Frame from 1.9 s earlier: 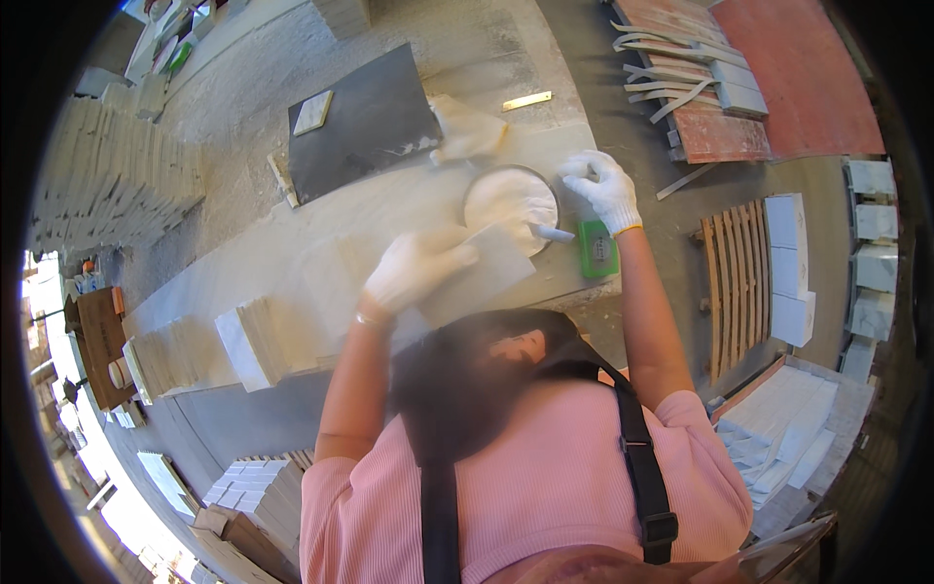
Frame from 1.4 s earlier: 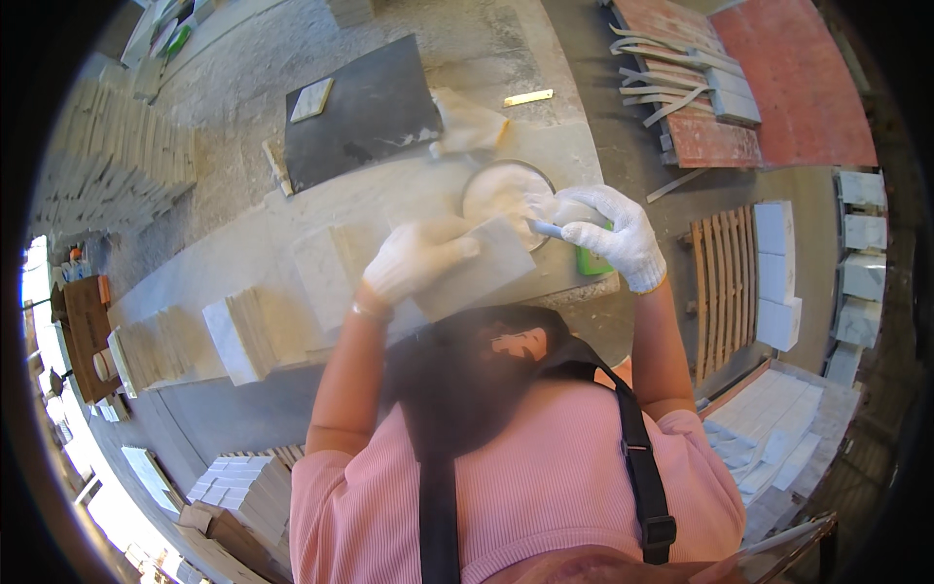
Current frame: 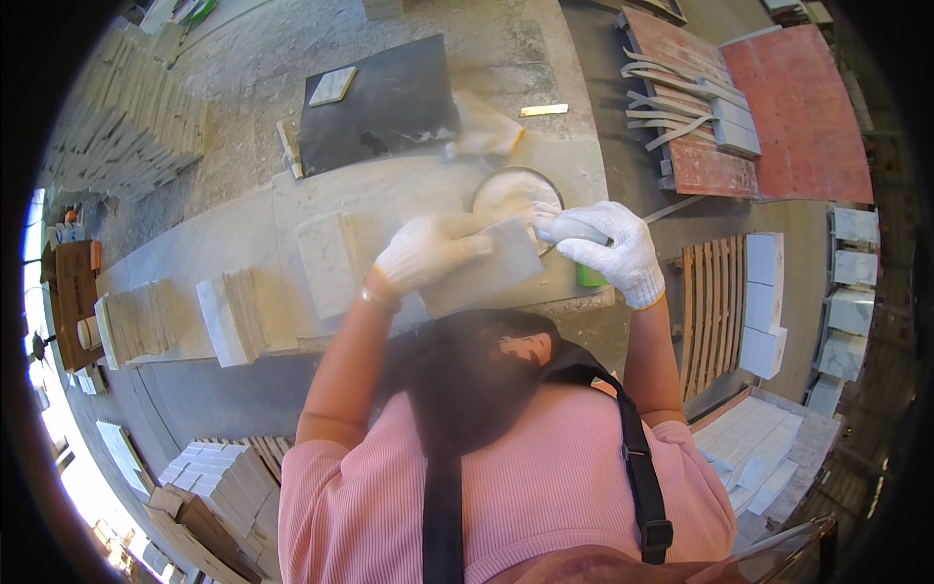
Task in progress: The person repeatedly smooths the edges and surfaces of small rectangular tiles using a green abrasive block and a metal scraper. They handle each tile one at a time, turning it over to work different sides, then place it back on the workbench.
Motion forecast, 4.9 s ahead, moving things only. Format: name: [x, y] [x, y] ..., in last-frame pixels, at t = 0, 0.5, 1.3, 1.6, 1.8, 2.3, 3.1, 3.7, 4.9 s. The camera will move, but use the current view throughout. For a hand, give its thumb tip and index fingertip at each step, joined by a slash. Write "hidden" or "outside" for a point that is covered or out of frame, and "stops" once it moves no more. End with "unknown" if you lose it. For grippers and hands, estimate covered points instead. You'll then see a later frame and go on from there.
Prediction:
white marble tile: [477, 269] [477, 268] [472, 267] [465, 268] [465, 267] [463, 264] [458, 258] [441, 267] [443, 244]
small white glue bottle: [574, 229] [574, 230] [594, 181] [579, 186] stops
flat metal scraper blade: [554, 238] [554, 238] [554, 238] [554, 238] [554, 238] [553, 218] [550, 211] [554, 231] [471, 255]
left hand: [485, 246]/[477, 234] [485, 244]/[477, 234] [482, 244]/[472, 237] [474, 238]/[465, 236] [477, 236]/[469, 235] [479, 236]/[466, 239] [477, 235]/[472, 240] [459, 241]/[448, 240] [447, 207]/[441, 173]
right hand: [566, 244]/[562, 218] [568, 250]/[563, 225] [583, 193]/[591, 177] [574, 199]/[578, 182] [581, 219]/[588, 201] [562, 227]/[559, 214] [563, 232]/[560, 214] [572, 251]/[576, 226] [500, 255]/[488, 240]

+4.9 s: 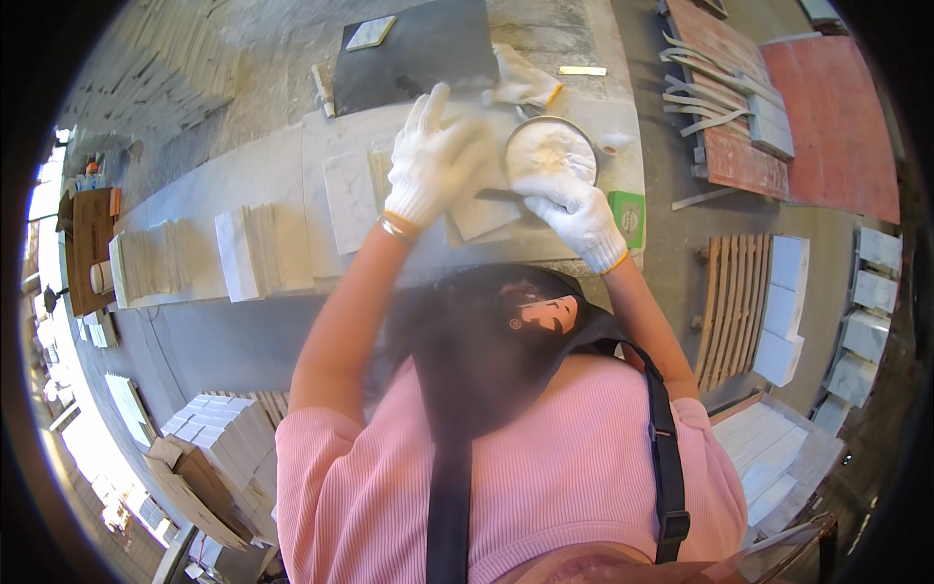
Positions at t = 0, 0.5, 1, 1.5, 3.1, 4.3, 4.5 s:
left hand: [480, 151]/[476, 116] [485, 150]/[487, 124] [483, 149]/[488, 123] [483, 149]/[488, 123] [485, 148]/[482, 117] [432, 138]/[432, 103] [428, 134]/[430, 106]
right hand: [531, 202]/[520, 186] [530, 211]/[519, 193] [535, 220]/[526, 200] [524, 222]/[520, 198] [522, 218]/[518, 197] [518, 237]/[515, 225] [523, 232]/[520, 221]

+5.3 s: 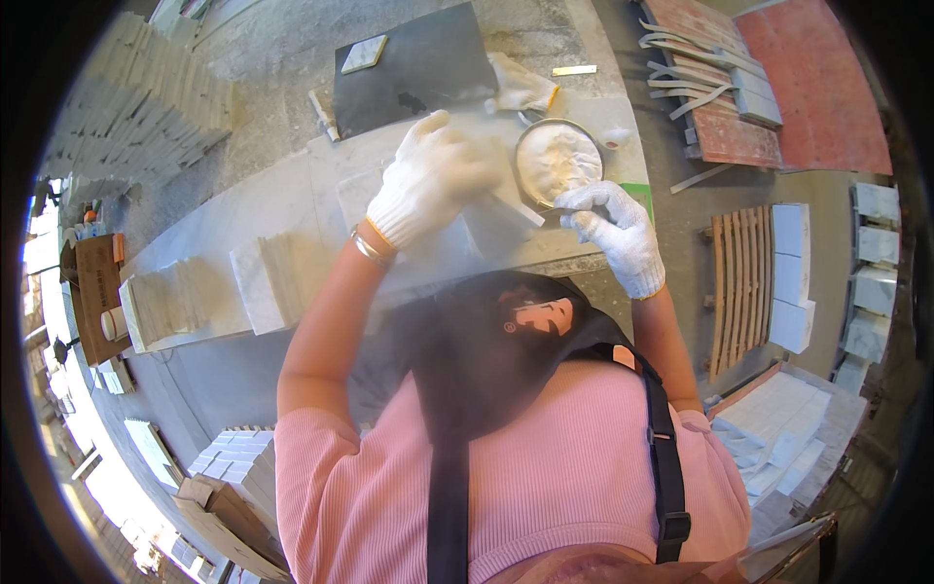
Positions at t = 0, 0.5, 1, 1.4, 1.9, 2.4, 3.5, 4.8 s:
flat metal scraper blade: [566, 220] [515, 216] [517, 221] [517, 216] [528, 205] [520, 199] [524, 224] [539, 227]
left hand: [474, 195]/[487, 183] [476, 197]/[492, 184] [478, 198]/[491, 182] [478, 198]/[489, 182] [478, 198]/[490, 181] [475, 196]/[488, 181] [492, 250]/[493, 183] [490, 240]/[489, 186]
right hand: [573, 215]/[568, 210] [549, 217]/[532, 199] [553, 221]/[534, 206] [556, 222]/[541, 203] [545, 231]/[545, 200] [539, 230]/[539, 199] [544, 248]/[541, 221] [542, 249]/[542, 218]

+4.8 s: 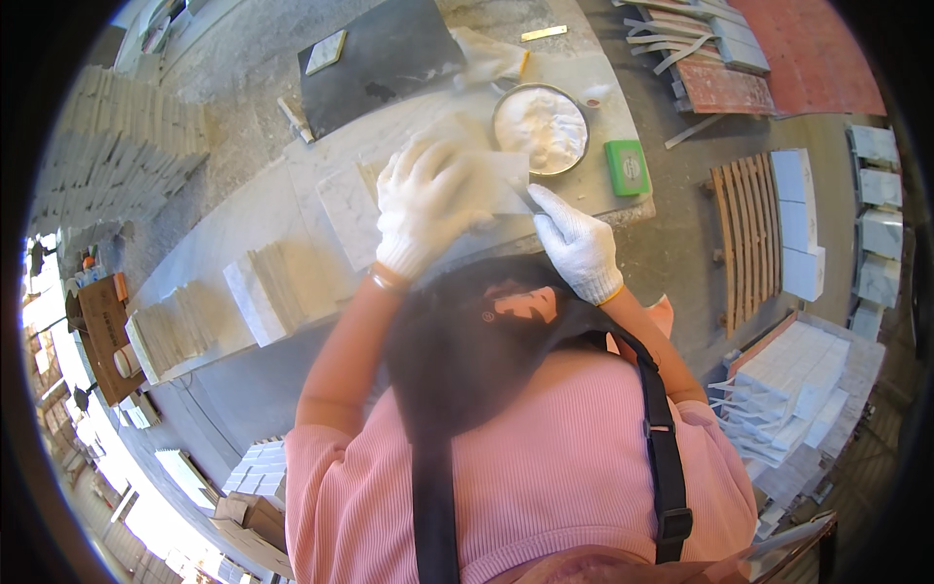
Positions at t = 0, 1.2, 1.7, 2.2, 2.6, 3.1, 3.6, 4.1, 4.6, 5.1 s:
white marble tile: [464, 185] [476, 207] [472, 204] [473, 205] [474, 206] [476, 205] [477, 206] [477, 205] [481, 192] [476, 213]
flat metal scraper blade: [527, 197] [510, 196] [509, 205] [511, 207] [508, 214] [513, 207] [524, 212] [535, 218] [601, 172] [574, 145]
left hand: [478, 217]/[468, 162] [488, 238]/[485, 186] [481, 237]/[481, 186] [480, 237]/[479, 185] [483, 236]/[482, 186] [485, 236]/[484, 185] [488, 235]/[487, 185] [490, 232]/[484, 173] [476, 186]/[474, 193] [469, 193]/[478, 192]
right hand: [533, 219]/[529, 187] [529, 209]/[515, 185] [534, 217]/[516, 194] [535, 215]/[519, 191] [532, 222]/[519, 198] [536, 216]/[520, 192] [556, 214]/[547, 191] [567, 232]/[561, 209] [613, 194]/[606, 178] [599, 158]/[596, 147]

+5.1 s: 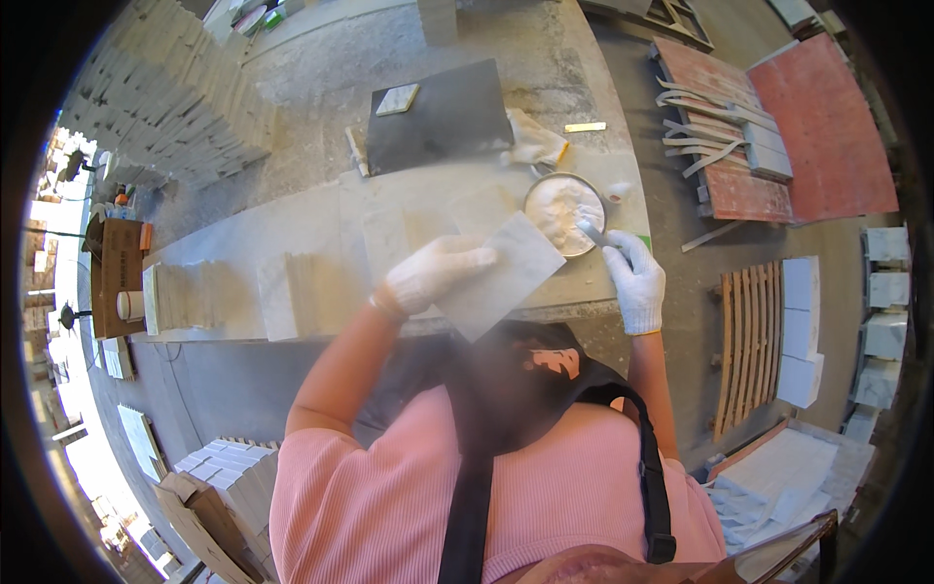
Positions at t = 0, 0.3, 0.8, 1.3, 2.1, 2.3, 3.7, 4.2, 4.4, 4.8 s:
white marble tile: [496, 274] [493, 271] [500, 253] [502, 258] [498, 258] [500, 257] [507, 250] stops
green abrasive block: [642, 250] [642, 250] [631, 257] [562, 256] [556, 252] [555, 254] [560, 259] [561, 265] [556, 257] [578, 247]
left hand: [494, 255]/[501, 258] [494, 254]/[494, 253] [503, 255]/[502, 228] [505, 294]/[517, 233] [511, 289]/[520, 233] [511, 284]/[517, 237] [512, 295]/[506, 225] stops
right hand: [611, 248]/[610, 237] [579, 244]/[584, 236] [619, 274]/[645, 246] [569, 271]/[580, 231] [546, 277]/[573, 223] [548, 271]/[577, 222] [565, 276]/[559, 234] [564, 284]/[560, 240] [561, 283]/[560, 237] [583, 265]/[585, 224]

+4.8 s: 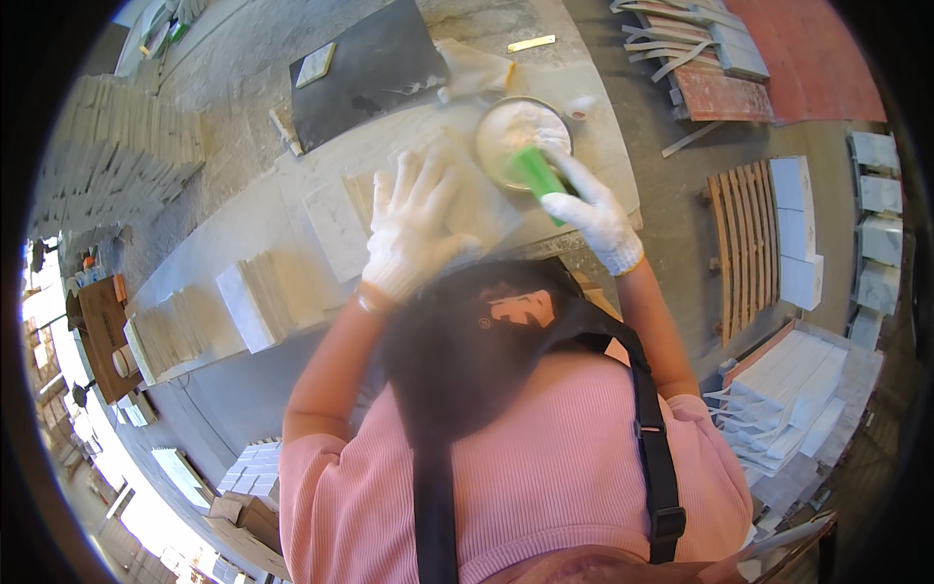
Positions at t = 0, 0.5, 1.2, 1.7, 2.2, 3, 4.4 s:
white marble tile: [458, 196] [456, 192] [456, 199] [459, 199] [472, 196] [497, 191] [480, 174]
green abrasive block: [541, 181] [608, 177] stops
left hand: [475, 246]/[456, 169] [513, 297]/[527, 268] [456, 252]/[457, 226] [419, 229]/[408, 204] [459, 204]/[467, 180] [460, 172]/[483, 171] [432, 155]/[460, 154]
right hand: [553, 198]/[548, 150] [609, 186]/[627, 161] [563, 237]/[549, 218] [516, 209]/[516, 221] [512, 247]/[511, 237] [534, 145]/[518, 141] [469, 198]/[498, 96]

